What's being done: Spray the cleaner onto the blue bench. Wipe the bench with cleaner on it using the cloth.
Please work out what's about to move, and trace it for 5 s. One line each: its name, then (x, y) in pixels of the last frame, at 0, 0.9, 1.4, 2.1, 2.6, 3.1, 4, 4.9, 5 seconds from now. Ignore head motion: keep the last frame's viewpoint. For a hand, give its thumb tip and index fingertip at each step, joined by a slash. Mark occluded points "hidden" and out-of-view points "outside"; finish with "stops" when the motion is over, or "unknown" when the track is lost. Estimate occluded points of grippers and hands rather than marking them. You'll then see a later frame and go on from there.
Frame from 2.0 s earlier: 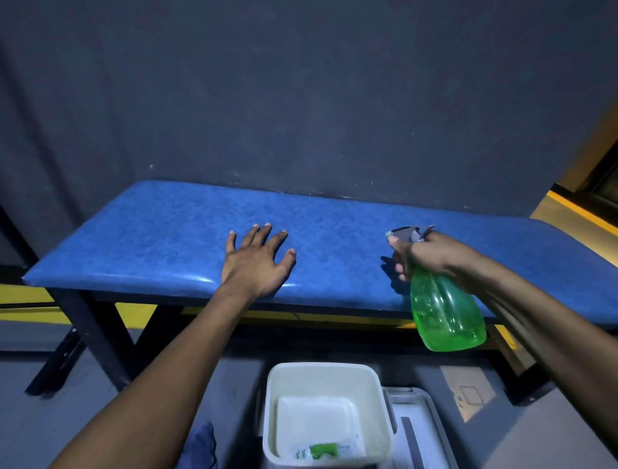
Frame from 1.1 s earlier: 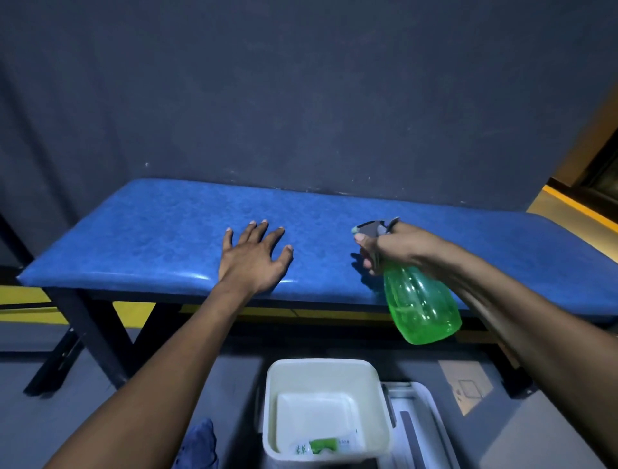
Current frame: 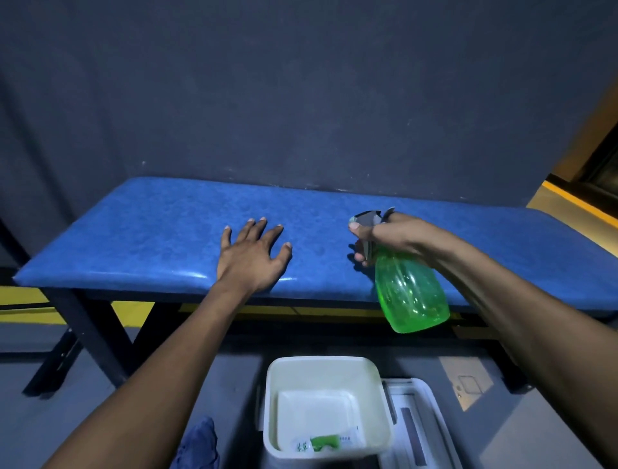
green spray bottle: (404, 280) (353, 359) (229, 400) (243, 400) stops
blue-purple cloth: (197, 448) (197, 448) (197, 448) (188, 452) (155, 426) (358, 264) (297, 255) (292, 272) (276, 222)
left hand: (286, 243)/(279, 225) (264, 263)/(276, 254) (187, 445)/(179, 406) outside/(181, 444) (146, 410)/(159, 391) (295, 215)/(298, 201) (259, 230)/(264, 212) (253, 233)/(251, 214) (252, 232)/(250, 214)
right hand: (349, 227)/(356, 236) (312, 337)/(311, 321) (185, 400)/(218, 378) (232, 387)/(232, 378) (226, 382)/(243, 372) (365, 237)/(369, 218) (297, 261)/(304, 249) (291, 264)/(286, 243) (283, 227)/(283, 213)

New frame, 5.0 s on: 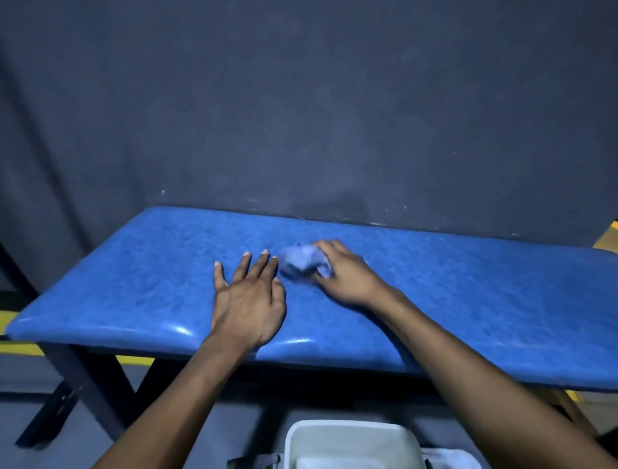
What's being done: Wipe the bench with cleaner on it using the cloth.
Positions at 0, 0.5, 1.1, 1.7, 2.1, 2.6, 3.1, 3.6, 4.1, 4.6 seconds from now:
blue-purple cloth: (302, 262) (375, 343) (295, 253) (363, 237) (335, 316) (331, 309) (312, 292) (342, 243) (383, 263) (385, 328)
left hand: (275, 278)/(273, 255) (276, 279)/(274, 255) (275, 280)/(274, 257) (277, 277)/(274, 252) (273, 278)/(272, 253) (277, 277)/(274, 253) (275, 278)/(274, 255) (282, 278)/(284, 254) (292, 285)/(296, 260) (293, 283)/(291, 257)
right hand: (311, 271)/(312, 253) (404, 353)/(376, 312) (295, 262)/(299, 253) (365, 233)/(368, 234) (352, 329)/(357, 307) (337, 320)/(338, 297) (331, 310)/(332, 288) (347, 243)/(354, 235) (385, 251)/(388, 244) (385, 322)/(373, 296)

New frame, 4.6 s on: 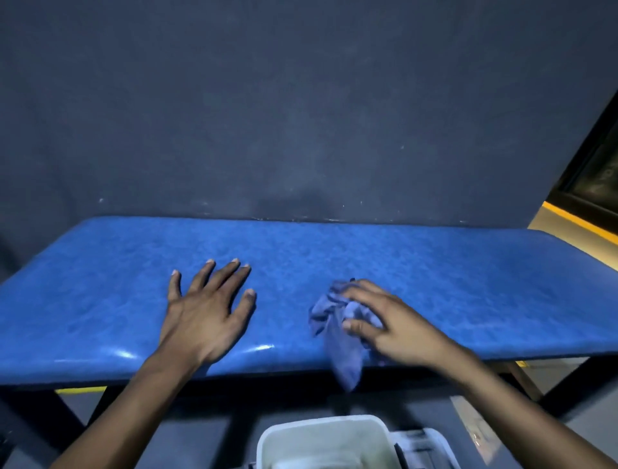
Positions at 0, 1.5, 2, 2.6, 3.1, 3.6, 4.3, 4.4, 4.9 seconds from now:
blue-purple cloth: (342, 326) (356, 255) (331, 260) (382, 281) (278, 262) (307, 246) (290, 345) (290, 349) (289, 449)
left hand: (249, 289)/(247, 261) (258, 297)/(252, 264) (258, 297)/(254, 265) (258, 295)/(252, 263) (255, 295)/(237, 256) (251, 294)/(239, 260) (245, 302)/(238, 286) (244, 307)/(231, 307) outside/(221, 429)
right hand: (343, 319)/(332, 294) (356, 246)/(362, 248) (316, 258)/(332, 251) (380, 272)/(395, 275) (276, 265)/(292, 258) (306, 241)/(319, 240) (289, 312)/(310, 301) (291, 313)/(312, 300) (296, 409)/(304, 379)

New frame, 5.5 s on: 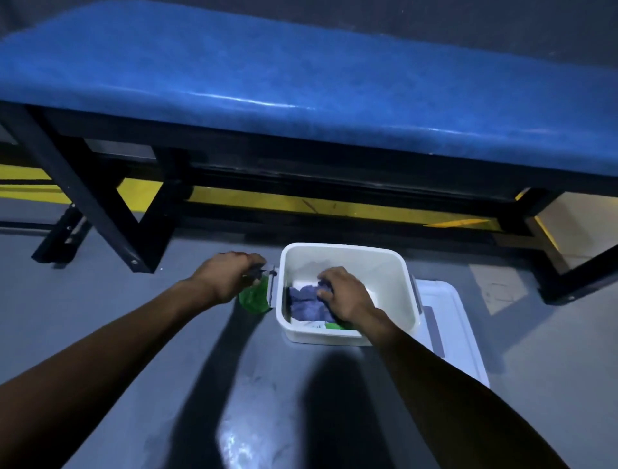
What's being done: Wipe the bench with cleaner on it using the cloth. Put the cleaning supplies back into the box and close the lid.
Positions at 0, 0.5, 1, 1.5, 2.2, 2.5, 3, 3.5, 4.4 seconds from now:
green spray bottle: (255, 292) (285, 237) (352, 307) (347, 308) (347, 308) hidden hidden hidden hidden
blue-purple cloth: (311, 304) (340, 291) (340, 291) (340, 291) (340, 291) hidden hidden hidden hidden
white box lid with grey handle: (442, 331) (442, 331) (442, 331) (437, 340) (439, 270) (342, 281) (343, 289) stops
left hand: (255, 279)/(260, 263) (262, 182)/(268, 190) (328, 288)/(325, 284) (364, 255)/(369, 238) (314, 230)/(313, 219) (272, 256)/(264, 260) (288, 277)/(278, 285) (284, 276)/(281, 286) (290, 274)/(280, 288)
right hand: (320, 290)/(320, 283) (374, 262)/(365, 255) (448, 290)/(445, 282) (427, 326)/(438, 330) (435, 262)/(435, 251) (343, 274)/(338, 268) (389, 269)/(379, 258) (419, 289)/(410, 294) (408, 283)/(405, 297)

